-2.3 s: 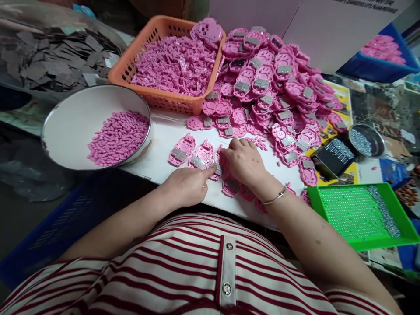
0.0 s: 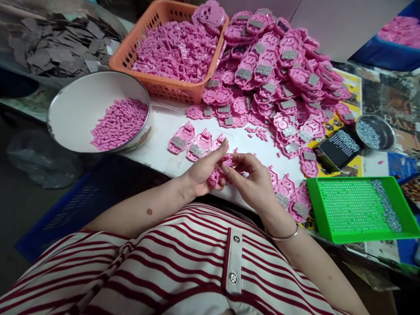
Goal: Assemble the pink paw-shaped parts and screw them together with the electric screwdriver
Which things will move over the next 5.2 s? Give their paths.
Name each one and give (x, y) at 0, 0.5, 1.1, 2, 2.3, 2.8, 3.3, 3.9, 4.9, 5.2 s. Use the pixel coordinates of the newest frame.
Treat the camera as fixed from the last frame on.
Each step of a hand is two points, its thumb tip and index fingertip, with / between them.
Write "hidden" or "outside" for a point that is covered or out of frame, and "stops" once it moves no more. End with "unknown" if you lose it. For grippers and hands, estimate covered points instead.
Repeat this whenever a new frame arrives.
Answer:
bunch of small pink plastic parts: (216, 177) (220, 176) (217, 185) hidden hidden hidden hidden hidden (211, 193) (218, 206)
small pink plastic piece: (227, 163) (229, 159) (240, 161) (237, 155) hidden hidden hidden hidden hidden hidden
left hand: (227, 138)/(231, 164) (230, 145)/(231, 160) (235, 158)/(238, 168) (223, 177)/(231, 167) (221, 177)/(231, 167) (222, 176)/(230, 169) (222, 175)/(228, 170) (220, 176)/(230, 168) (241, 171)/(240, 155) (253, 178)/(247, 163)
right hand: (223, 164)/(227, 158) (231, 164)/(231, 158) (243, 166)/(246, 163) (240, 157)/(235, 152) (240, 160)/(235, 155) (240, 159)/(234, 157) (239, 160)/(236, 161) (250, 157)/(245, 149) (236, 172)/(232, 164) (238, 185)/(240, 183)

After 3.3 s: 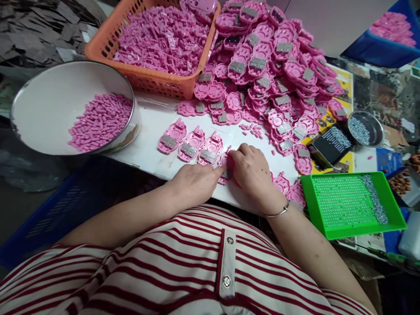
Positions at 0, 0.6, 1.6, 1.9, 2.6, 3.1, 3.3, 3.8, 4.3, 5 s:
bunch of small pink plastic parts: hidden hidden (204, 194) (212, 207) (218, 200) (217, 206) (220, 205) hidden hidden (220, 202)
small pink plastic piece: hidden hidden hidden hidden (251, 178) (248, 184) (247, 183) (252, 162) (251, 159) (248, 176)
left hand: (216, 175)/(223, 169) (214, 175)/(224, 167) (236, 170)/(234, 153) (248, 177)/(241, 161) (251, 176)/(243, 176) (247, 182)/(238, 188) (248, 182)/(242, 186) (226, 183)/(242, 175) (229, 182)/(242, 175) (248, 177)/(241, 186)
right hand: (233, 158)/(231, 158) (245, 155)/(239, 146) (230, 171)/(226, 163) (232, 185)/(235, 182) (248, 183)/(250, 180) (250, 191)/(246, 184) (252, 189)/(248, 183) (257, 160)/(252, 159) (257, 159)/(252, 158) (255, 188)/(253, 174)

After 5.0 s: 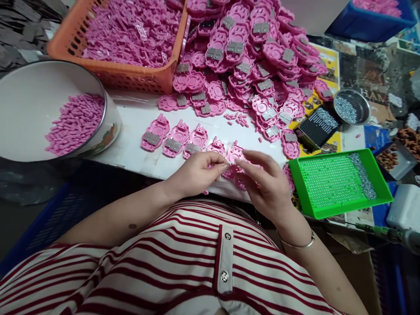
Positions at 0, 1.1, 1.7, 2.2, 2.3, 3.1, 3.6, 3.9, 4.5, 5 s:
bunch of small pink plastic parts: (206, 192) hidden hidden hidden hidden hidden hidden hidden hidden (212, 177)
small pink plastic piece: (232, 163) (235, 147) hidden hidden hidden hidden hidden hidden hidden hidden
left hand: (232, 164)/(227, 173) (226, 174)/(230, 167) (226, 174)/(228, 168) (225, 174)/(227, 167) (226, 174)/(227, 167) (224, 174)/(226, 167) (224, 174)/(225, 168) (225, 175)/(225, 169) (225, 175)/(224, 169) (239, 146)/(239, 146)
right hand: (240, 174)/(236, 160) (242, 150)/(235, 146) (239, 157)/(236, 155) (240, 157)/(234, 153) (240, 158)/(235, 152) (240, 154)/(236, 153) (240, 154)/(235, 151) (240, 153)/(235, 146) (239, 154)/(234, 152) (237, 165)/(236, 150)

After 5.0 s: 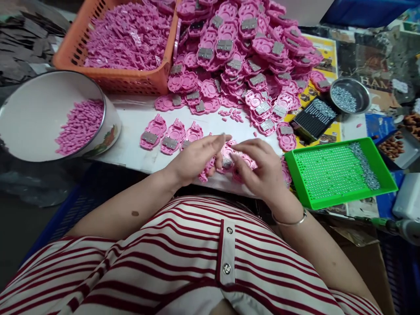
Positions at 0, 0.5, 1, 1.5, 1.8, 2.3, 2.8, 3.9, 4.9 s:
bunch of small pink plastic parts: (207, 171) (215, 172) (223, 174) (217, 182) (216, 183) hidden hidden hidden hidden
pink shell with black plate: (241, 170) (241, 170) (241, 170) (241, 170) (241, 170) (244, 169) (243, 168) (230, 161) (234, 160)
small pink plastic piece: hidden hidden (247, 153) (242, 158) (248, 160) (265, 150) (247, 153) hidden hidden
left hand: (229, 138)/(233, 140) (221, 129)/(235, 147) (251, 151)/(244, 160) (246, 158)/(234, 169) (242, 162)/(234, 168) (240, 179)/(246, 170) (237, 180)/(240, 171) (228, 176)/(226, 166) (234, 172)/(234, 161)
right hand: (229, 157)/(228, 143) (212, 181)/(207, 172) (249, 148)/(248, 152) (239, 169)/(237, 154) (242, 173)/(249, 159) (267, 156)/(263, 151) (250, 157)/(245, 153) (239, 153)/(236, 154) (247, 152)/(242, 142)

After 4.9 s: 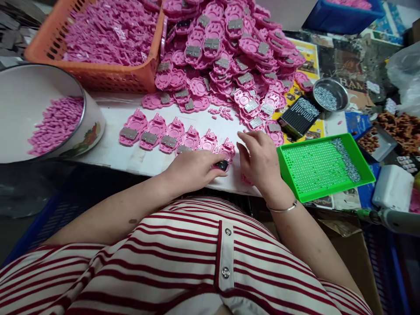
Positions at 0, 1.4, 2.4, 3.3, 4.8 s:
pink shell with grey plate: (253, 170) (253, 170) (253, 170) (248, 169) (247, 161)
left hand: (225, 168)/(226, 157) (258, 167)/(249, 177) (256, 172)/(249, 178) (233, 179)/(238, 177) (237, 175)/(239, 175)
right hand: (238, 147)/(233, 138) (260, 179)/(259, 169) (256, 178)/(265, 161) (260, 162)/(255, 156) (254, 160)/(250, 160)

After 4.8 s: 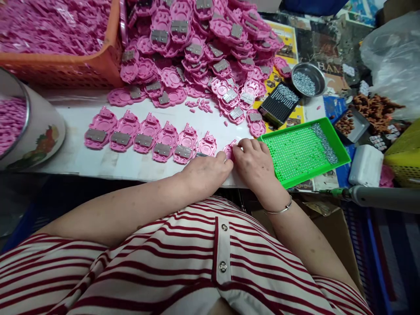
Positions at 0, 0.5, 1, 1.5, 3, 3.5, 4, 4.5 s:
bunch of small pink plastic parts: hidden (212, 187) (228, 188) hidden hidden hidden hidden hidden
pink shell with grey plate: (258, 158) (258, 158) (258, 158) (258, 158) (258, 158) (258, 158) (243, 166) (240, 165)
small pink plastic piece: hidden hidden hidden (261, 171) (257, 169) (253, 169) (250, 160) hidden
left hand: (220, 167)/(223, 167) (239, 138)/(238, 164) (267, 167)/(254, 177) (256, 173)/(257, 179) (256, 170)/(249, 183) (254, 169)/(242, 188) (227, 177)/(236, 171) (230, 178)/(233, 175)
right hand: (237, 151)/(234, 151) (219, 174)/(215, 174) (243, 176)/(245, 180) (265, 171)/(259, 163) (253, 176)/(263, 164) (255, 180)/(252, 168) (252, 164)/(247, 156) (249, 160)/(240, 154)

